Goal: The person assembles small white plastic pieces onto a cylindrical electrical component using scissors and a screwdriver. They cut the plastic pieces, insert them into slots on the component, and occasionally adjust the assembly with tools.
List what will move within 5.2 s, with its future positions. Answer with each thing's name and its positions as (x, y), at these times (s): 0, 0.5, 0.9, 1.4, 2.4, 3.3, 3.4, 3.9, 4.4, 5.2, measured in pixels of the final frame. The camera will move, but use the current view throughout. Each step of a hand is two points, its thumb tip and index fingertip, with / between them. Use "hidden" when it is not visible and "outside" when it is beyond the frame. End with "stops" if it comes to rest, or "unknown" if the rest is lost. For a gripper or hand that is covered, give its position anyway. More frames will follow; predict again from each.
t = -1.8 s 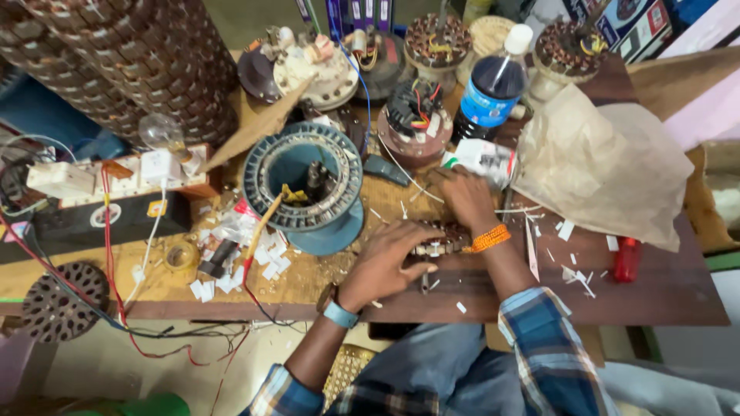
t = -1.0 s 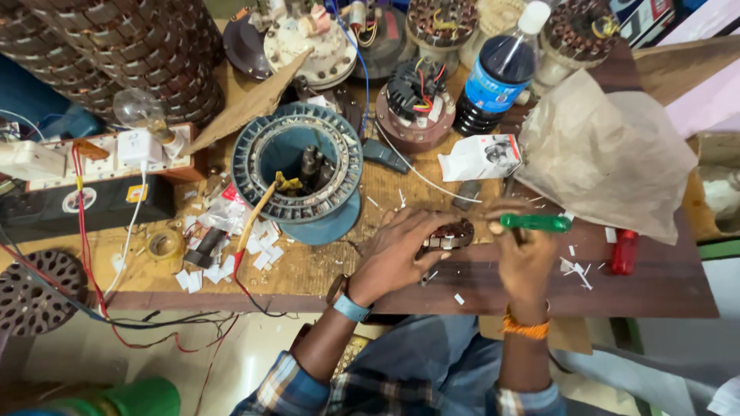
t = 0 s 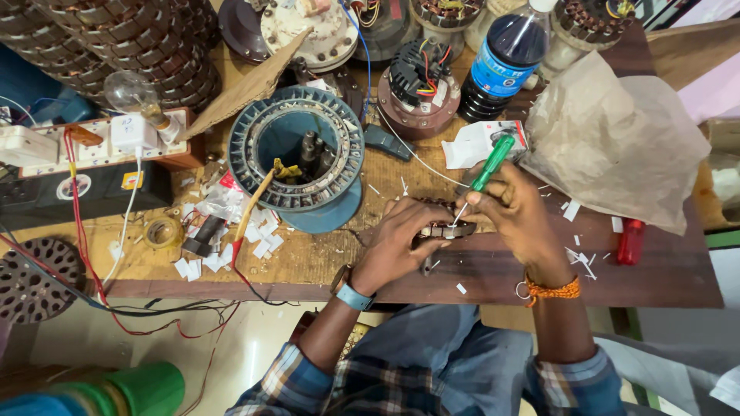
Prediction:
green-handled screwdriver: (484, 176) (473, 176) (466, 178) (485, 200) (439, 179) stops
copper-wound stator with shaft: (443, 223) (438, 223) (438, 223) (443, 222) (449, 226) (458, 226) (458, 226) (448, 227) stops
metal scissors: (523, 288) (523, 288) (523, 288) (523, 288) (523, 288) (523, 288) (523, 288) (523, 288) (523, 288) (503, 327)
small white plastic piece: hidden (447, 239) (447, 239) (447, 239) (457, 242) (537, 308) (533, 308) (485, 315) (476, 309) (489, 299)
left hand: (446, 246)/(447, 219) (438, 247)/(443, 220) (436, 248)/(442, 217) (440, 245)/(447, 213) (434, 242)/(454, 211) (455, 242)/(469, 208) (456, 245)/(472, 210) (459, 302)/(475, 277) (467, 302)/(471, 298) (475, 290)/(479, 291)
right hand: (470, 196)/(472, 174) (463, 198)/(457, 174) (453, 203)/(448, 172) (484, 208)/(484, 186) (456, 252)/(454, 252) (540, 310)/(541, 301) (533, 307)/(534, 298) (486, 317)/(489, 269) (532, 291)/(546, 282) (471, 370)/(469, 344)

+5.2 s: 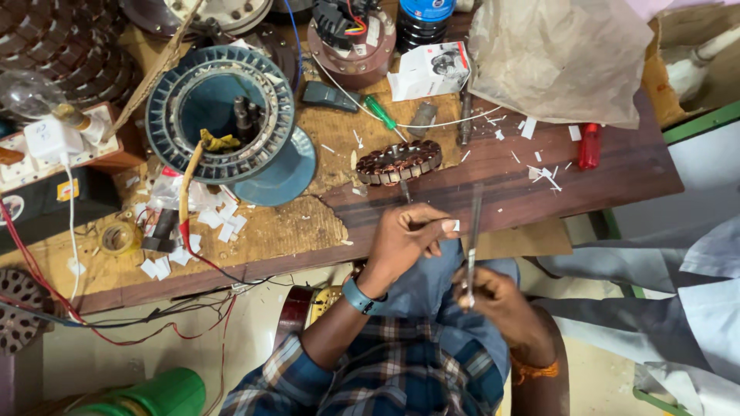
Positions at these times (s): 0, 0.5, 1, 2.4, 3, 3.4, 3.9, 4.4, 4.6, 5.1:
metal scissors: (473, 248) (457, 255) (515, 213) (506, 151) stops
small white plastic piece: (454, 225) (453, 222) (430, 232) (450, 286) (532, 261) (504, 223) (417, 175) (423, 176) (422, 180) (436, 159)
left hand: (446, 223)/(450, 223) (450, 219)/(450, 223) (421, 230)/(427, 226) (441, 289)/(443, 284) (412, 236)/(413, 195) (413, 180)/(406, 121) (405, 171)/(375, 100) (412, 176)/(417, 135) (411, 177)/(419, 137) (407, 172)/(414, 136)
right hand: (459, 300)/(454, 278) (443, 314)/(433, 286) (510, 255)/(513, 228) (454, 290)/(458, 278) (529, 267)/(536, 259) (510, 229)/(513, 221) (428, 176)/(430, 169) (429, 176)/(433, 173) (427, 180)/(434, 178) (445, 161)/(449, 155)

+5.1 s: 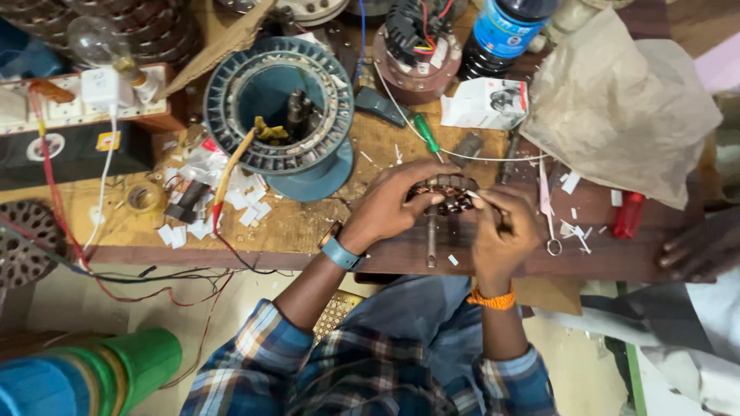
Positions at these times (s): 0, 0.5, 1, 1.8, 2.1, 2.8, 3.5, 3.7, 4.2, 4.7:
copper-wound stator with shaft: (441, 193) (439, 192) (439, 196) (446, 202) (445, 201) (428, 226) (435, 231) (432, 223) (436, 179) (425, 179)
small white plastic piece: (472, 194) (448, 195) (448, 196) (454, 203) (447, 213) (427, 235) (440, 227) (450, 202) stops
left hand: (440, 200)/(456, 167) (442, 200)/(456, 166) (445, 208)/(458, 170) (454, 208)/(468, 182) (450, 205)/(459, 177) (430, 245)/(431, 209) (435, 246)/(433, 216) (426, 237)/(436, 205) (420, 202)/(442, 171) (404, 209)/(405, 158)
right hand: (479, 197)/(486, 193) (476, 199)/(469, 188) (473, 202)/(468, 188) (482, 212)/(475, 203) (475, 213)/(468, 203) (440, 242)/(452, 213) (444, 243)/(455, 221) (462, 237)/(475, 209) (575, 186)/(584, 168) (638, 222)/(642, 206)

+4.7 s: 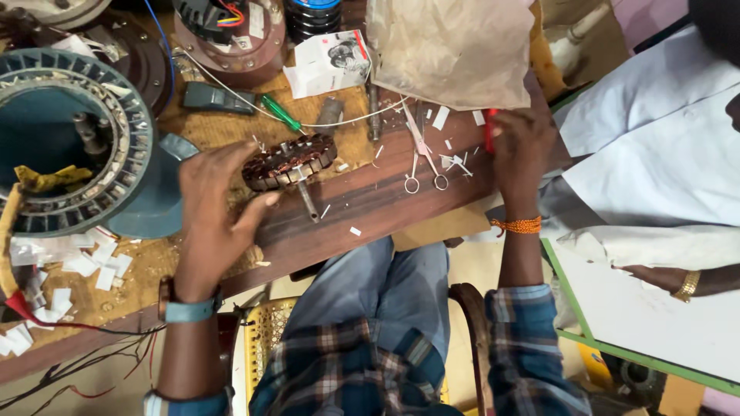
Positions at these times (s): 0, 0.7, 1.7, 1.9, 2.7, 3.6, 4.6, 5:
metal scissors: (421, 147) (421, 147) (421, 147) (421, 147) (417, 252) (372, 299) (420, 265) (439, 252)
white plastic strip: (479, 117) hidden (361, 288) (353, 295) (367, 247) (351, 255) (370, 281) (372, 260)
left hand: (279, 200)/(252, 147) (321, 324)/(321, 303) (368, 294)/(367, 287) (364, 302)/(367, 302) (359, 249)/(363, 241) (349, 248)/(347, 251) (376, 289)/(376, 284) (368, 278)/(375, 259)
right hand: (497, 133)/(495, 117) (486, 209)/(487, 182) (378, 292)/(380, 280) (425, 214)/(434, 209) (402, 296)/(397, 277) (379, 353)/(369, 339) (375, 293)/(382, 280) (378, 271)/(388, 265)

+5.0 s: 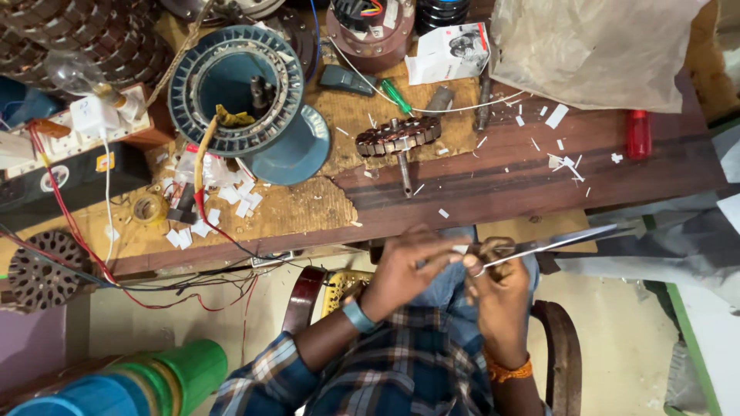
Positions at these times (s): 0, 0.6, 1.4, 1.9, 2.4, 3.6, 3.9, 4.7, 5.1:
metal scissors: (535, 247) (444, 270) (439, 257) (476, 247) (451, 274) (445, 278) (446, 277) (519, 235) (559, 159)
white plastic strip: (459, 251) (432, 228) (422, 214) (415, 202) (430, 219) (428, 222) (426, 222) (409, 198) (409, 228)
left hand: (454, 261)/(464, 243) (430, 223)/(430, 222) (421, 205)/(421, 206) (409, 210)/(414, 206) (417, 218)/(421, 214) (421, 220)/(422, 219) (421, 218)/(424, 217) (404, 199)/(406, 197) (405, 229)/(402, 228)
right hand: (464, 259)/(475, 256) (428, 335)/(416, 294) (440, 315)/(425, 291) (455, 309)/(447, 282) (442, 341)/(431, 300) (447, 338)/(433, 317) (440, 338)/(436, 324) (520, 289)/(519, 271) (584, 186)/(581, 173)

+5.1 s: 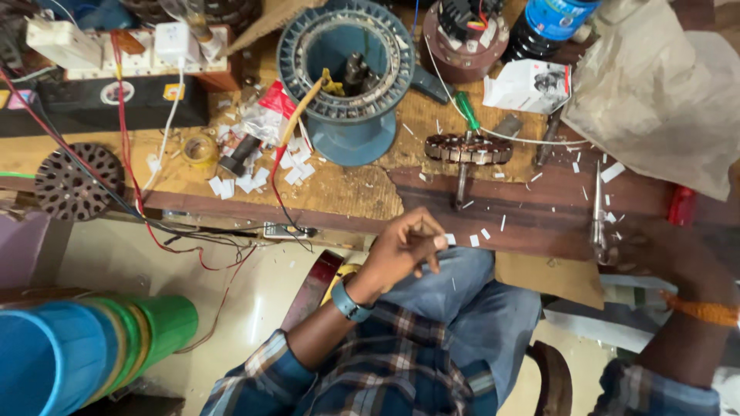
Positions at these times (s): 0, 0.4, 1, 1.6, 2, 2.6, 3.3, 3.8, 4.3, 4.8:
white plastic strip: (449, 239) (463, 243) (473, 256) (472, 245) (472, 243) (471, 250) (467, 274) (468, 268) (464, 266) (450, 269)
left hand: (445, 239)/(441, 237) (459, 247)/(454, 244) (468, 257)/(468, 258) (462, 246)/(459, 244) (473, 250)/(473, 237) (461, 246)/(467, 239) (461, 275)/(461, 272) (461, 268)/(457, 266) (455, 263)/(455, 263) (448, 282)/(450, 265)
right hand: (612, 245)/(610, 233) (466, 252)/(468, 237) (482, 264)/(490, 255) (476, 248)/(477, 238) (481, 244)/(478, 239) (474, 251)/(481, 239) (474, 282)/(483, 277) (474, 274)/(485, 266) (471, 263)/(472, 256) (453, 272)/(455, 269)

